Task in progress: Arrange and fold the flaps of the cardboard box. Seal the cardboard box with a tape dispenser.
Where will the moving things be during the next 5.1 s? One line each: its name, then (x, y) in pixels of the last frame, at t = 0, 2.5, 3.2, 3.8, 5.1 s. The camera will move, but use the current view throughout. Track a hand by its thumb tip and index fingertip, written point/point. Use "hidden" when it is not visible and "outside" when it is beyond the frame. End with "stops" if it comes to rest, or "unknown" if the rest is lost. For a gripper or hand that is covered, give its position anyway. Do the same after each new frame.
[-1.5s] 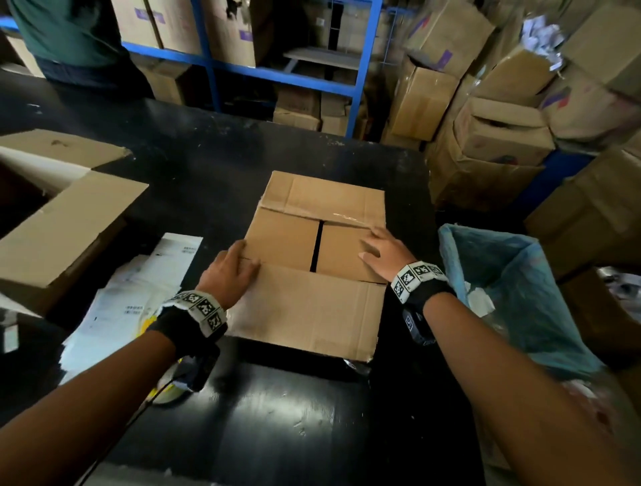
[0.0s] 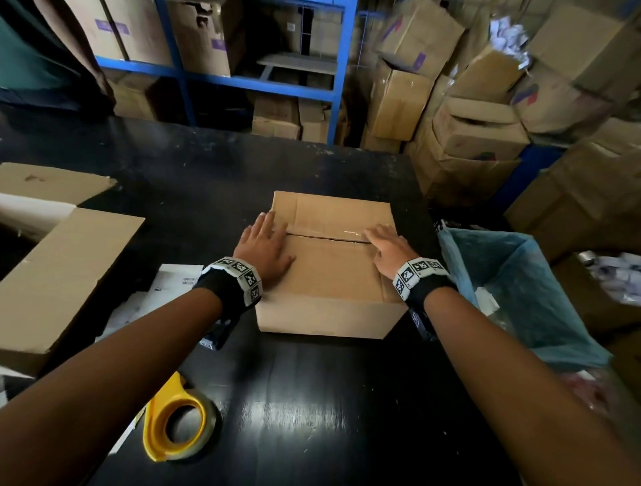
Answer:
yellow tape dispenser: (177, 421) (186, 385) (278, 278) (294, 236) (330, 212)
left hand: (294, 252)/(284, 221) outside (206, 283)/(223, 293) (255, 223)/(256, 227) (246, 196)/(250, 203)
right hand: (378, 250)/(367, 227) (149, 406)/(166, 373) (280, 288)/(268, 249) (284, 233)/(283, 205) (329, 201)/(319, 182)

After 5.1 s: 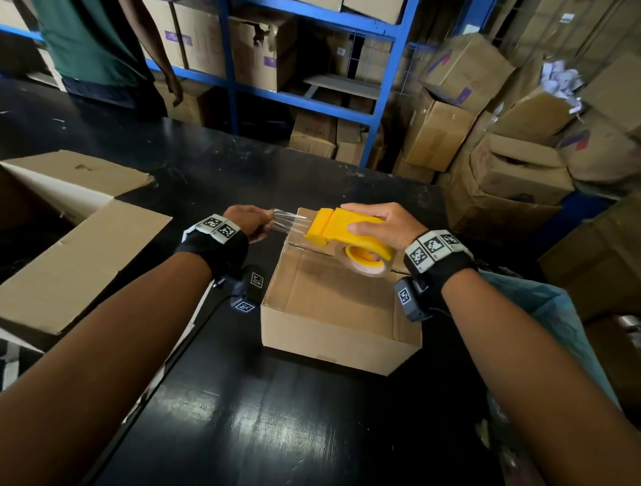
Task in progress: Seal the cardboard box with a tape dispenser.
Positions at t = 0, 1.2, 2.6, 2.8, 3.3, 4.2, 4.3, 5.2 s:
small brown cardboard box: (339, 296) (340, 289) (351, 296) (352, 297) (354, 294) (353, 289) (351, 288) (350, 283)
yellow tape dispenser: (351, 238) (355, 227) (429, 259) (439, 265) (534, 288) (553, 299) (554, 300) (592, 334)
left hand: (270, 211)/(272, 218) (278, 258)/(283, 257) (326, 273)/(318, 247) (329, 274)/(319, 246) (326, 274)/(319, 248) (422, 319)/(392, 279) (430, 326)/(394, 279) (408, 318)/(398, 274)
right hand: (350, 228)/(343, 207) (361, 238)/(357, 230) (361, 244)/(353, 231) (363, 244)/(354, 232) (425, 255)/(414, 243) (448, 267)/(438, 257) (448, 267)/(438, 257) (461, 284)/(451, 271)

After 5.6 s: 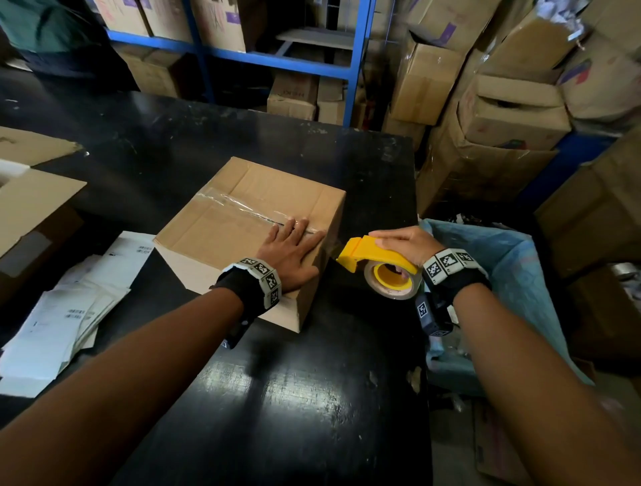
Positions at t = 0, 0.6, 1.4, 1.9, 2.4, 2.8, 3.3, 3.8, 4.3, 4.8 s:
small brown cardboard box: (252, 235) (252, 236) (250, 235) (249, 235) (264, 240) (264, 241) (258, 240) (261, 242) (263, 243) (260, 247)
yellow tape dispenser: (381, 264) (363, 268) (374, 278) (357, 289) (323, 288) stops
left hand: (317, 267)/(323, 228) (316, 266)/(323, 228) (328, 267)/(332, 238) (291, 253)/(298, 231) (235, 211)/(232, 194) (221, 213)/(218, 196) (232, 221)/(235, 199) (227, 210)/(231, 195) (213, 204)/(213, 191) (207, 217)/(204, 198)
right hand: (378, 238)/(370, 231) (367, 238)/(358, 238) (380, 275)/(381, 251) (351, 306)/(371, 275) (308, 234)/(327, 228) (314, 227)/(338, 224) (283, 231)/(289, 209) (288, 224)/(294, 211) (318, 226)/(327, 214) (311, 231)/(328, 217)

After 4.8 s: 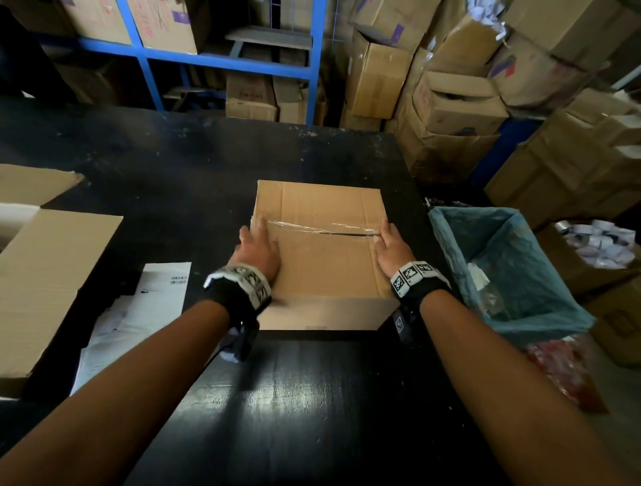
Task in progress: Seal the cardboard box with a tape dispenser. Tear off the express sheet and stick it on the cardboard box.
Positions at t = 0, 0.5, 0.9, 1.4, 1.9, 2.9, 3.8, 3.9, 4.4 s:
small brown cardboard box: (322, 256) (322, 254) (310, 250) (326, 247) (326, 250) (318, 255) stops
white express label sheet: (100, 361) (100, 361) (100, 361) (100, 361) (100, 361) (110, 398) (117, 380) (122, 380) (127, 383)
left hand: (276, 234)/(263, 216) (280, 223)/(258, 203) (317, 277)/(278, 252) (291, 238)/(271, 209) (277, 264)/(257, 242) outside unknown
right hand: (377, 233)/(384, 217) (364, 258)/(384, 270) (367, 234)/(379, 216) (375, 251)/(398, 238) (377, 256)/(390, 243) (117, 390)/(135, 380) (143, 367)/(143, 378) (143, 370)/(142, 376) (147, 376)/(152, 380)

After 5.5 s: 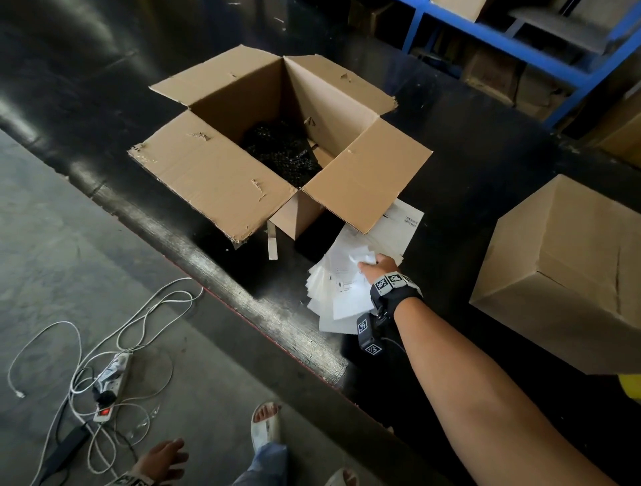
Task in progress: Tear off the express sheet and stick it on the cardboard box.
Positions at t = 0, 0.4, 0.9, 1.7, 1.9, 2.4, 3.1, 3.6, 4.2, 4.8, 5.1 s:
white express label sheet: (352, 284) (350, 285) (349, 288) (345, 290) (344, 290) (342, 285) (419, 293) (572, 304) outside outside outside
left hand: (184, 443)/(184, 446) (179, 431)/(185, 437) (185, 423)/(189, 429) (173, 423)/(178, 430) (171, 431)/(172, 435) (169, 419)/(173, 426) (235, 408)/(238, 415) (385, 420)/(385, 443) (611, 242)/(604, 233) (628, 201)/outside outside
right hand: (360, 265)/(363, 269) (359, 266)/(358, 270) (369, 274)/(370, 268) (355, 261)/(357, 261) (346, 259)/(354, 264) (354, 259)/(346, 252) (439, 259)/(437, 253) (599, 266)/(596, 259) outside outside outside

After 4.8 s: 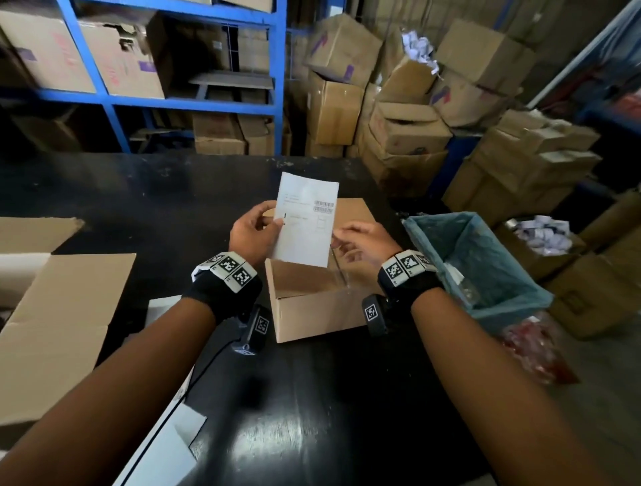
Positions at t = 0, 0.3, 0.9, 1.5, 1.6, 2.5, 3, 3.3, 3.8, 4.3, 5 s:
white express label sheet: (306, 219) (319, 216) (318, 188) (311, 190) (311, 190) (309, 198) (314, 213) (312, 229) (303, 225) (320, 229) (360, 228)
left hand: (281, 219)/(282, 206) (296, 216)/(292, 200) (313, 204)/(301, 180) (306, 207)/(294, 183) (306, 207)/(294, 183) (310, 213)/(299, 195) (303, 216)/(312, 214) (296, 214)/(300, 225) (294, 231)/(298, 234) (302, 238)/(307, 245) (283, 278)/(285, 286)
right hand: (334, 232)/(332, 233) (343, 236)/(342, 236) (355, 221)/(353, 223) (347, 223)/(344, 224) (348, 222)/(344, 223) (342, 217)/(340, 218) (315, 218)/(311, 218) (304, 225)/(302, 225) (316, 222)/(317, 215) (333, 217)/(329, 215) (403, 179)/(399, 179)

